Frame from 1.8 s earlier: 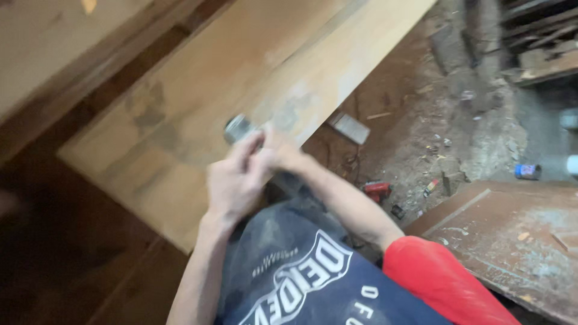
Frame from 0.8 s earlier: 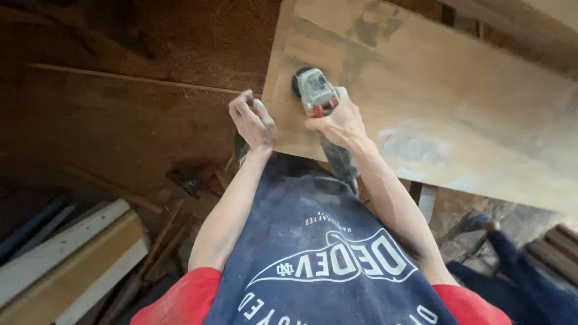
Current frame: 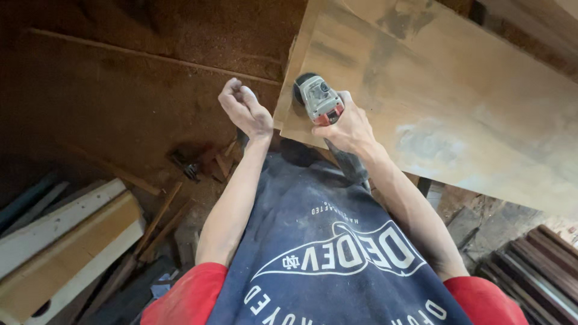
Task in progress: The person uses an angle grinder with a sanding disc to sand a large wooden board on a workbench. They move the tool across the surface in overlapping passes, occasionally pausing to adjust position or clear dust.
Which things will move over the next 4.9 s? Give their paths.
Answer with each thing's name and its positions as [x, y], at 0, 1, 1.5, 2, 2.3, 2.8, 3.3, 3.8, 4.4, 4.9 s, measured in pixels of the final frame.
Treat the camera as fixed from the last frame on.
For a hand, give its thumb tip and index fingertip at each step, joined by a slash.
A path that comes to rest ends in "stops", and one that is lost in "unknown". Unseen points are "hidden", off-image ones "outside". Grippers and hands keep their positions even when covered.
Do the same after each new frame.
angle grinder with sanding disc: [332, 126] [351, 160] [354, 160] [374, 165] [399, 157] [422, 164] [391, 153] [398, 153] [430, 165] [422, 154]
left hand: [244, 88]/[238, 81] [298, 88]/[297, 70] [304, 95]/[297, 66] [314, 99]/[307, 62] [315, 97]/[309, 59] [325, 94]/[324, 58] [354, 99]/[361, 65] [349, 91]/[357, 62] [354, 97]/[362, 65] [353, 98]/[363, 64]
right hand: [316, 130]/[333, 97] [342, 169]/[362, 145] [343, 167]/[364, 145] [362, 165]/[384, 153] [390, 150]/[409, 145] [410, 147]/[424, 151] [392, 146]/[411, 143] [383, 141]/[401, 138] [430, 151]/[438, 155] [423, 144]/[435, 149]

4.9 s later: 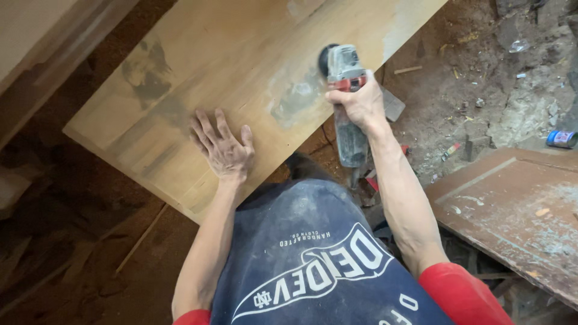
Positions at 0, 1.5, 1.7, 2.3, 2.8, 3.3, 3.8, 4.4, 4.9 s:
angle grinder with sanding disc: [348, 97] [354, 91] [363, 86] [318, 126] [322, 126] [326, 93] [310, 46] [338, 116] [371, 98]
left hand: [246, 126]/[216, 107] [246, 129]/[221, 110] [245, 128]/[219, 110] [245, 129]/[219, 111] [242, 129]/[221, 112] [242, 128]/[221, 111] [243, 129]/[220, 112] [247, 124]/[224, 106] [249, 125]/[228, 109]
right hand: [335, 95]/[359, 74] [336, 90]/[356, 67] [341, 83]/[356, 64] [301, 135]/[317, 104] [298, 136]/[316, 105] [307, 93]/[321, 73] [291, 49]/[307, 26] [320, 122]/[337, 96] [354, 90]/[373, 78]

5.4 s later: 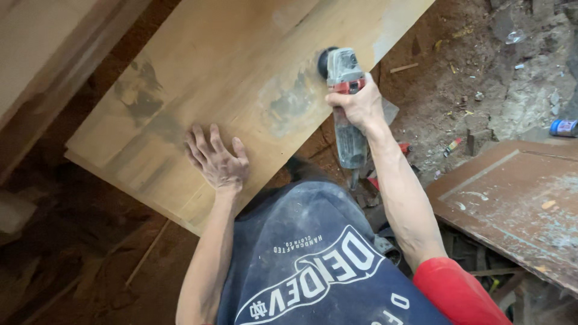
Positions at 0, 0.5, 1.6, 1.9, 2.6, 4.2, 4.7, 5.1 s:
angle grinder with sanding disc: [347, 101] [363, 89] [307, 128] [357, 73] [343, 78] [274, 110] [304, 109] [300, 117]
left hand: [237, 139]/[214, 124] [237, 138]/[213, 124] [232, 138]/[210, 125] [234, 137]/[212, 124] [231, 134]/[210, 119] [292, 124]/[283, 101] [324, 116]/[309, 99] [316, 123]/[305, 103]
right hand: [335, 97]/[357, 78] [342, 88]/[365, 69] [291, 141]/[303, 110] [339, 65]/[347, 53] [324, 78]/[336, 58] [329, 29]/[318, 22] unknown

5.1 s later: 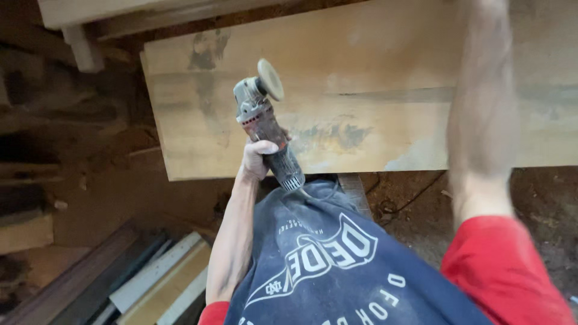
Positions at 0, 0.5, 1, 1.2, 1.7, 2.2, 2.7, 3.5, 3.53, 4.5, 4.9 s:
angle grinder with sanding disc: [266, 132] [258, 119] [256, 117] [253, 121] [259, 120] [258, 120] [254, 128] [254, 130] [253, 130] [250, 133] [247, 150]
metal scraper: hidden [337, 161] [317, 146] [308, 148] [312, 136] [316, 134] [327, 144] [333, 138] [331, 136] [330, 33] outside
left hand: [271, 145]/[281, 128] [260, 134]/[272, 120] [258, 132]/[268, 119] [258, 131]/[266, 118] [263, 133]/[269, 125] [265, 130]/[269, 120] [260, 140]/[263, 121] [262, 144]/[263, 128] [261, 143]/[262, 128] [250, 150]/[264, 126] [243, 169]/[260, 139]

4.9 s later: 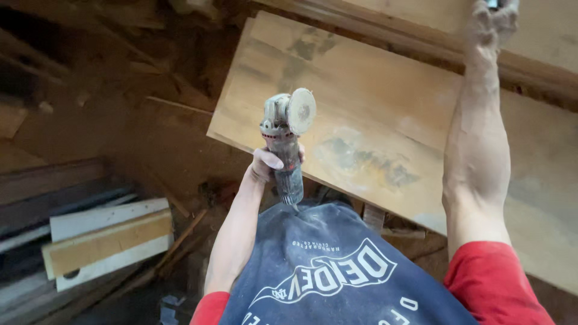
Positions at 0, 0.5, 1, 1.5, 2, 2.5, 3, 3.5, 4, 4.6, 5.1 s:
angle grinder with sanding disc: [284, 149] [304, 147] [353, 123] [363, 127] [335, 103] [296, 113] [326, 57] [335, 45] [313, 37] [373, 76] [358, 62]
metal scraper: [492, 4] outside stops
left hand: [275, 165]/[299, 143] [294, 164]/[319, 140] [345, 133]/[348, 115] [327, 185]/[340, 154] [329, 168]/[321, 138] [335, 160]/[320, 144] [288, 100]/[275, 87] [292, 97]/[276, 80] [292, 98]/[274, 80] [287, 98]/[268, 76] [287, 95]/[267, 73]
right hand: [485, 9]/[490, 3] [344, 115]/[350, 96] [343, 143]/[355, 129] [378, 133]/[365, 122] [355, 89]/[340, 92] [280, 123]/[291, 106] [308, 59]/[313, 45] [316, 48]/[324, 33] [298, 47]/[303, 36] [358, 69]/[372, 56] [348, 51]/[359, 38]

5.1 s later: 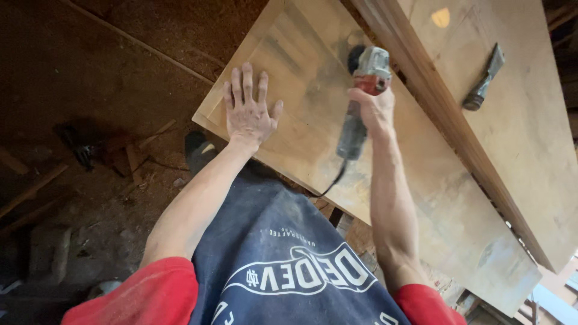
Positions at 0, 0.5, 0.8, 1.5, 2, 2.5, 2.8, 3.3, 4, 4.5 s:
angle grinder with sanding disc: [364, 97] [356, 91] [359, 86] [362, 81] [364, 66] [371, 76] [374, 90] [350, 74] [348, 59] [367, 122]
right hand: [359, 85]/[370, 74] [349, 82]/[360, 72] [345, 81]/[354, 68] [350, 71]/[361, 59] [351, 56]/[361, 45] [358, 64]/[370, 56] [362, 77]/[373, 70] [334, 63]/[344, 56] [334, 47]/[346, 39] [356, 112]/[366, 105]

